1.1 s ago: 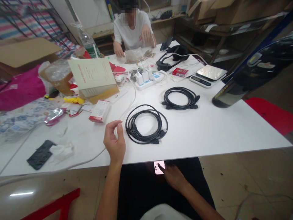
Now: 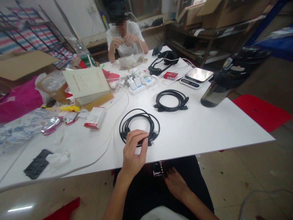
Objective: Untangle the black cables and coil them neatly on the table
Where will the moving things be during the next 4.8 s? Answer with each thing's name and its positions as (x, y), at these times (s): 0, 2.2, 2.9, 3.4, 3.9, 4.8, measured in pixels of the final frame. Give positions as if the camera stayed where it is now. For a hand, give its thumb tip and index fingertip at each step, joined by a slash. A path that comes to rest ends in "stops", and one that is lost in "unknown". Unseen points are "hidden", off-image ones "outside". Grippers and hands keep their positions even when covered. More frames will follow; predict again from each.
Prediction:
black HDMI cable: (171, 100) hidden (269, 91) (217, 119) (221, 136) (141, 131)
left hand: (146, 141)/(149, 136) (205, 172)/(184, 123) (184, 127)/(191, 130) (165, 135)/(174, 135) (166, 133)/(176, 132) (124, 138)/(139, 126)

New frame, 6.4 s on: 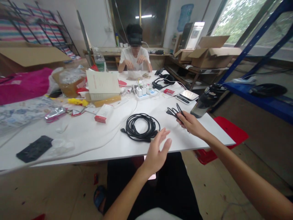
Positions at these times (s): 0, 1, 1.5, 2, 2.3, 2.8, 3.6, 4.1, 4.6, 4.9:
black HDMI cable: (176, 112) (208, 124) (177, 129) (164, 119) (143, 124) (155, 120) (158, 120) stops
coiled black cable bundle: (141, 128) (141, 128) (141, 128) (141, 128) (141, 128) (155, 121) (158, 122) stops
left hand: (169, 138)/(168, 130) (171, 131)/(176, 130) (169, 122)/(176, 122) (160, 116)/(160, 127) (133, 125)/(129, 124) (154, 130)/(150, 121) (127, 123)/(131, 123) (129, 124)/(131, 125) (129, 125)/(132, 126) (129, 126)/(132, 127)

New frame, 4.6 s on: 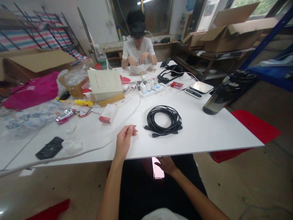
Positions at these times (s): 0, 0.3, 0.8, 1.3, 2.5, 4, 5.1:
left hand: (132, 126)/(136, 127) (133, 127)/(136, 127) (132, 126)/(136, 127) (133, 126)/(136, 128) (121, 127)/(138, 137) (124, 127)/(138, 137) (124, 126)/(137, 137)
right hand: (156, 163)/(155, 158) (159, 160)/(160, 156) (160, 161)/(160, 158) (161, 163)/(160, 158) (158, 166)/(155, 162) (157, 164)/(156, 161) (162, 159)/(159, 152)

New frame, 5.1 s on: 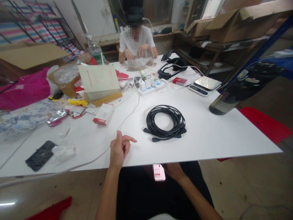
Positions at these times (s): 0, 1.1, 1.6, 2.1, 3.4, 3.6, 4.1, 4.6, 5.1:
left hand: (119, 131)/(135, 142) (125, 132)/(136, 142) (127, 133)/(136, 141) (138, 135)/(138, 132) (125, 148)/(124, 135) stops
right hand: (162, 162)/(159, 153) (164, 184)/(159, 177) (164, 183)/(160, 174) (164, 187)/(157, 181) (164, 186)/(157, 181) (165, 182)/(158, 179) (164, 178)/(159, 175) (164, 179)/(158, 176) (171, 194)/(161, 187)

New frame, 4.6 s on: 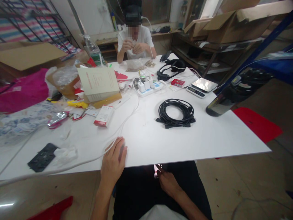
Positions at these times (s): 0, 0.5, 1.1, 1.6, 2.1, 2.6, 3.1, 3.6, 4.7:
black HDMI cable: (176, 112) (176, 112) (176, 112) (176, 112) (176, 112) (176, 112) (176, 112) (176, 112) (186, 106)
left hand: (125, 149)/(125, 139) (125, 149)/(125, 140) (125, 149)/(125, 140) (125, 149)/(125, 140) (125, 149)/(125, 140) (125, 149)/(125, 140) (146, 147)/(141, 132) (171, 127)/(164, 110) (119, 145)/(115, 137)
right hand: (163, 178)/(157, 175) (170, 192)/(160, 185) (167, 178)/(159, 173) (167, 176)/(159, 170) (165, 175)/(158, 170) (167, 175)/(159, 171) (180, 183)/(173, 183) (179, 182)/(174, 183) (176, 119)/(181, 115)

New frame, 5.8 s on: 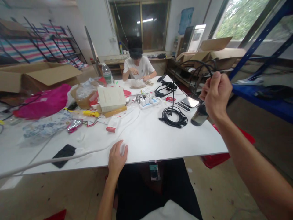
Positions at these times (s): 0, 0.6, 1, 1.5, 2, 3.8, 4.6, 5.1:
black HDMI cable: hidden hidden hidden hidden hidden (185, 95) (186, 159) (187, 165)
black HDMI cable: hidden (163, 147) (170, 154) (178, 147) (151, 145) (145, 131) stops
left hand: (126, 147)/(124, 141) (163, 168)/(164, 161) (144, 169)/(140, 165) (131, 157)/(131, 154) (140, 147)/(142, 146) (147, 142)/(149, 141) (143, 164)/(144, 158) (149, 166)/(152, 160)

